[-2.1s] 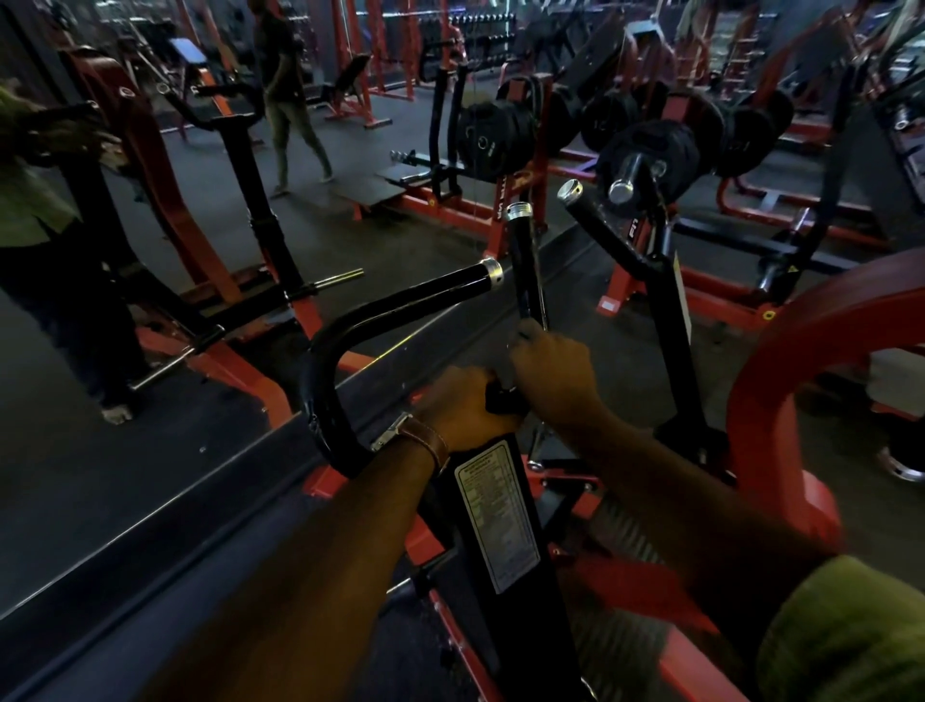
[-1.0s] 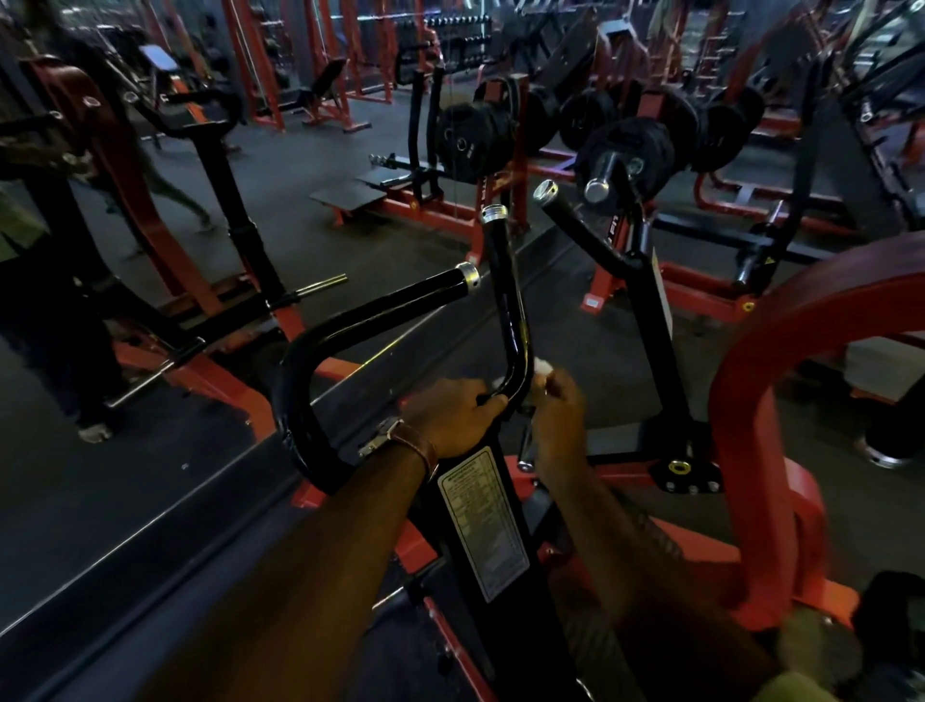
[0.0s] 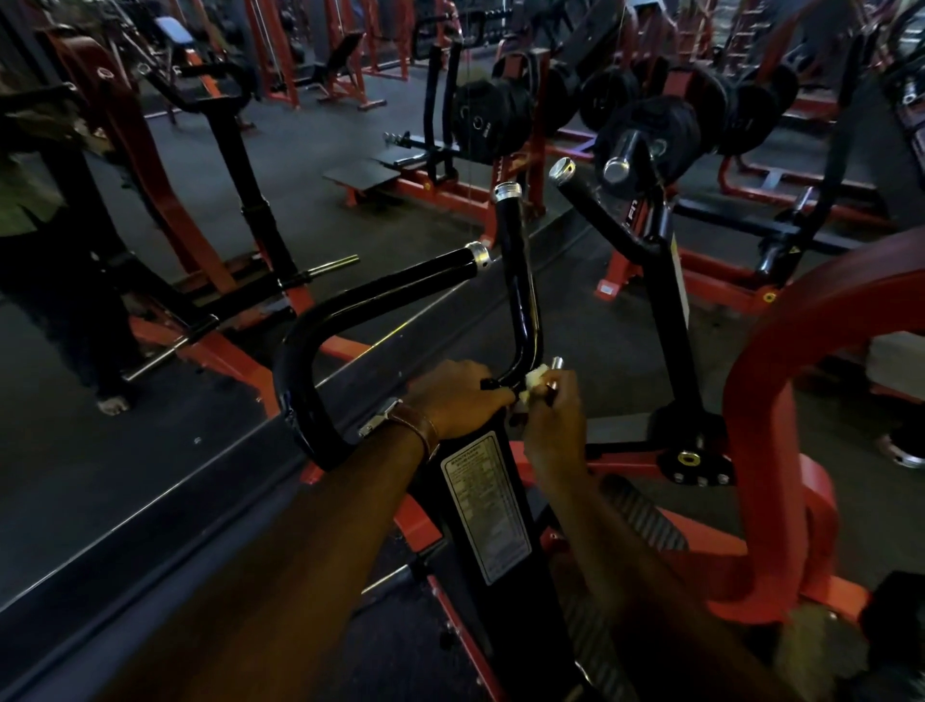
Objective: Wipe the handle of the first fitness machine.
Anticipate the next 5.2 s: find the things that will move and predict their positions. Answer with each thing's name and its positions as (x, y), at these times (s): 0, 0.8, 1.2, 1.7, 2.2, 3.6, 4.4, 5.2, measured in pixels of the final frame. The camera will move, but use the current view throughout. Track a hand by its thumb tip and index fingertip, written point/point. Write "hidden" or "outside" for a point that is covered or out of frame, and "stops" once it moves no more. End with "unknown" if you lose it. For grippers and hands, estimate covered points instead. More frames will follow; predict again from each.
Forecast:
white cleaning wipe: (535, 381) (505, 379) (528, 333) (535, 320) (534, 323) (528, 268) (527, 289) (501, 298)
left hand: (514, 387)/(495, 402) (512, 384)/(480, 398) (510, 383)/(507, 391) (530, 370)/(521, 384) (550, 364)/(551, 361) (549, 376)/(535, 330) (539, 345)/(535, 325) (552, 356)/(522, 347)
right hand: (538, 383)/(529, 380) (499, 375)/(491, 369) (535, 331)/(506, 338) (535, 332)/(537, 328) (530, 333)/(534, 331) (530, 277)/(529, 270) (519, 303)/(518, 296) (509, 305)/(491, 301)

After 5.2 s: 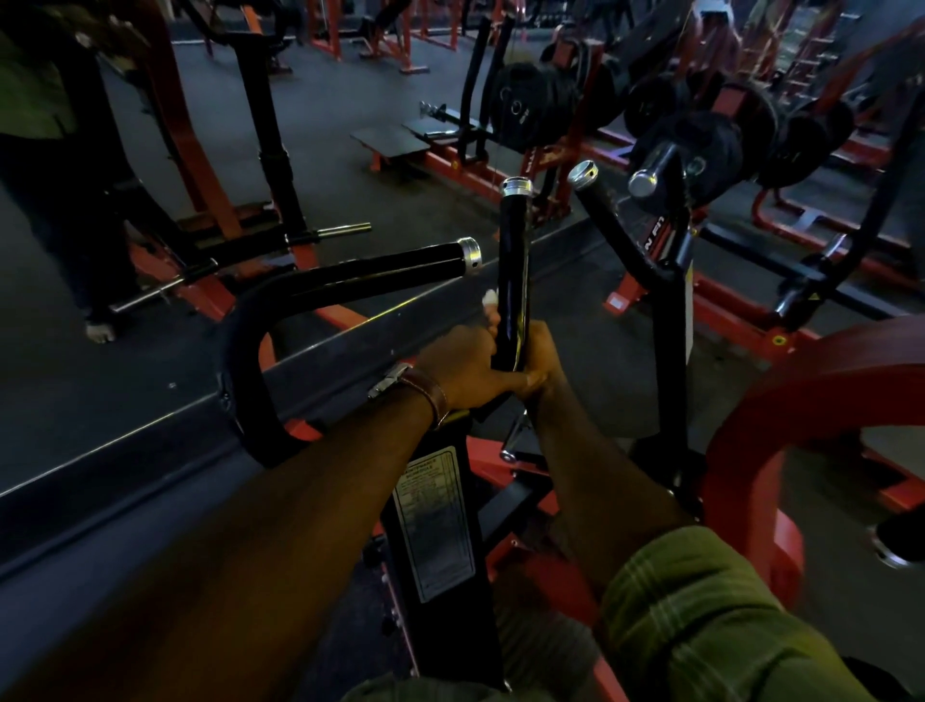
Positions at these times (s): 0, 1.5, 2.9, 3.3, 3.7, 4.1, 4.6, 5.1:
white cleaning wipe: (491, 302) (520, 249) (534, 249) (536, 228) (510, 234) (519, 240) (521, 195) (498, 220)
left hand: (532, 376)/(504, 359) (532, 377)/(507, 270) (537, 375)/(512, 321) (537, 371)/(510, 318) (537, 363)/(517, 321) (535, 295)/(518, 270) (543, 300)/(523, 278) (535, 309)/(531, 318)
right hand: (499, 311)/(480, 303) (507, 231)/(525, 224) (518, 238)/(503, 229) (519, 218)/(531, 213) (509, 230)/(516, 215) (507, 229)/(521, 228) (518, 199)/(527, 189) (514, 232)/(496, 218)

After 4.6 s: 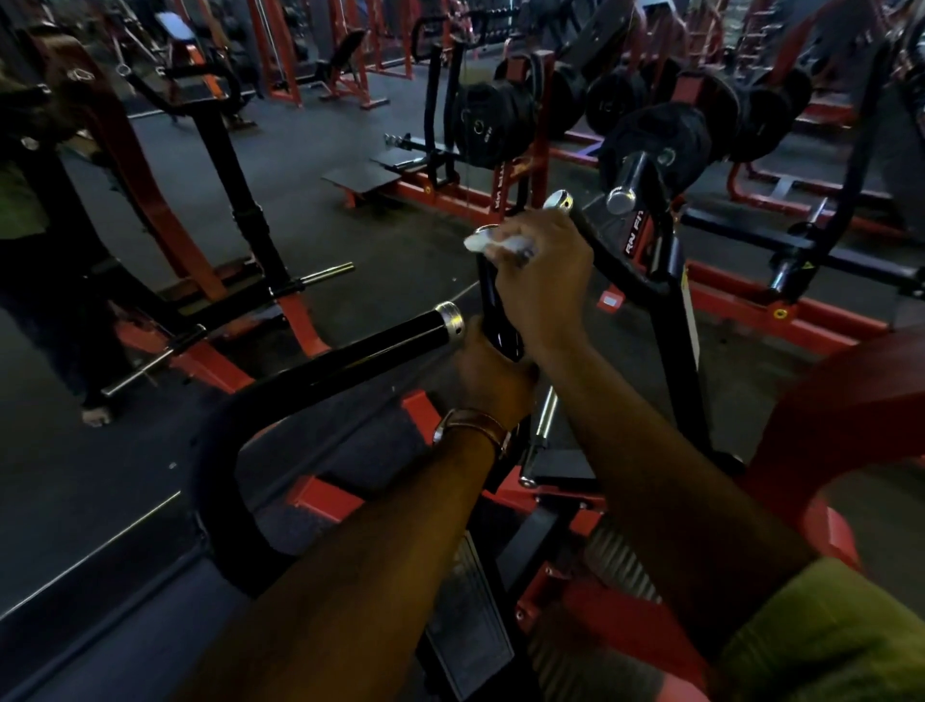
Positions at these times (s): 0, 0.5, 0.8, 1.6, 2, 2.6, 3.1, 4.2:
white cleaning wipe: (494, 243) (475, 270) (472, 282) (468, 266) (466, 243) (470, 235) hidden (556, 390)
left hand: (536, 347)/(512, 326) (530, 358)/(527, 369) (537, 358)/(526, 367) (522, 355)/(523, 365) (534, 358)/(522, 365) (531, 362)/(523, 367) (523, 382)/(532, 393) (546, 411)/(519, 382)
right hand: (492, 248)/(500, 237) (493, 279)/(473, 268) (482, 290)/(466, 281) (485, 283)/(470, 264) (474, 224)/(463, 247) (463, 239)/(460, 248) (520, 264)/(493, 289) (556, 404)/(557, 382)

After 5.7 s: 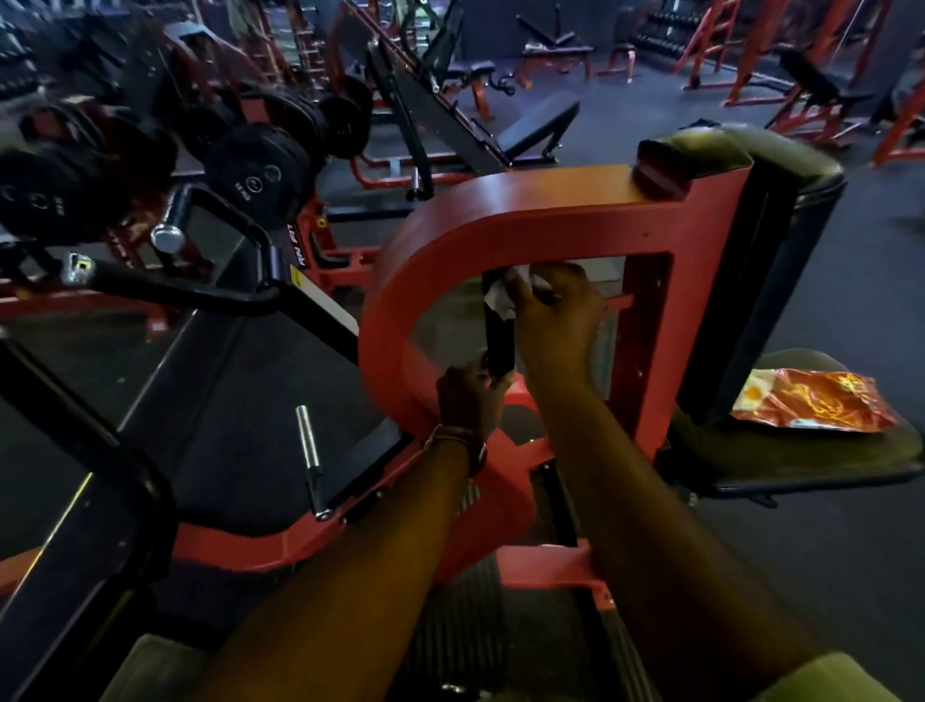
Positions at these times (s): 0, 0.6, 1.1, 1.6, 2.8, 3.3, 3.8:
white cleaning wipe: (509, 294) (507, 313) (511, 308) (515, 303) (494, 324) (492, 314) (490, 305)
left hand: (511, 370)/(504, 370) (492, 368)/(491, 379) unknown
right hand: (512, 272)/(521, 281) (512, 299)/(512, 301) unknown

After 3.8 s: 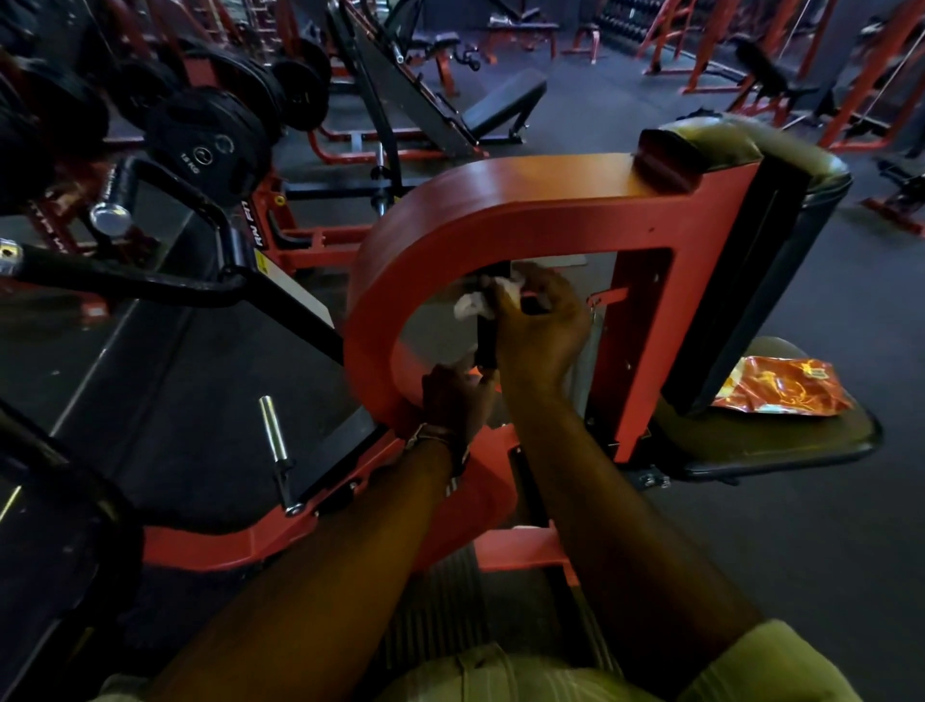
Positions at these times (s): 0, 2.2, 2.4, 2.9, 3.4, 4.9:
white cleaning wipe: (484, 301) (525, 281) (488, 318) (483, 323) (467, 309) (508, 351)
left hand: (485, 357)/(482, 354) (493, 373)/(485, 362) (498, 369)/(489, 358) (499, 371)/(492, 362) (481, 379)/(475, 386) (448, 348)/(475, 348)
right hand: (495, 291)/(511, 290) (523, 301)/(501, 282) (515, 313)/(490, 323) (497, 318)/(489, 317) (479, 299)/(495, 316) (508, 346)/(487, 342)

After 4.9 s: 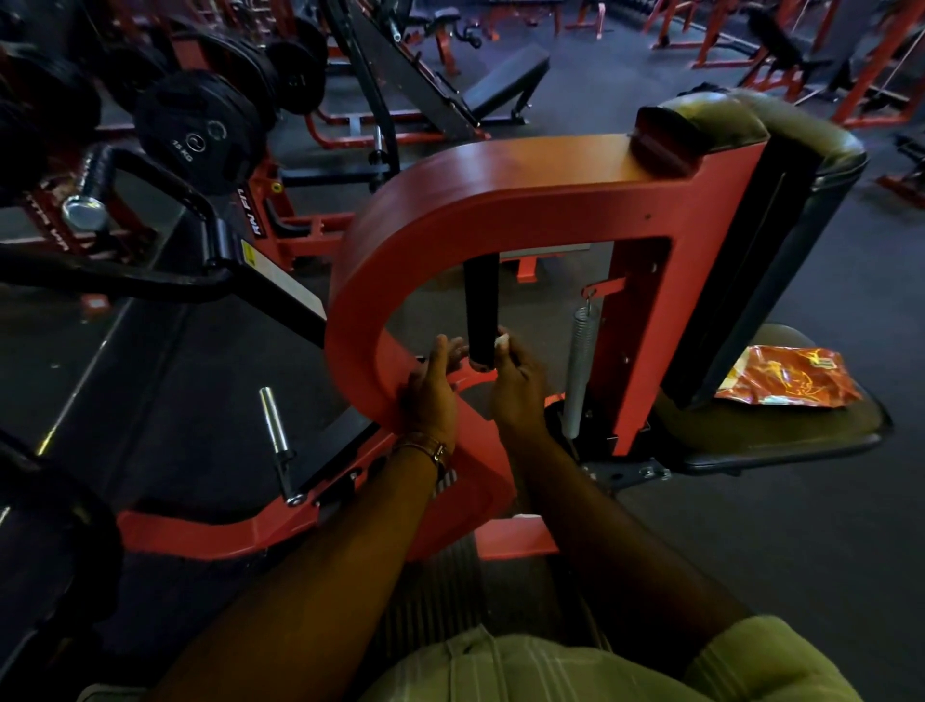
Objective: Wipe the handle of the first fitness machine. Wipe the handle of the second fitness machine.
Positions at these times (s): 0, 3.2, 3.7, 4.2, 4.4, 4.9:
white cleaning wipe: (500, 344) outside outside outside outside outside
left hand: (438, 342)/(468, 342) outside outside outside outside outside
right hand: (500, 339)/(479, 336) outside outside outside outside outside

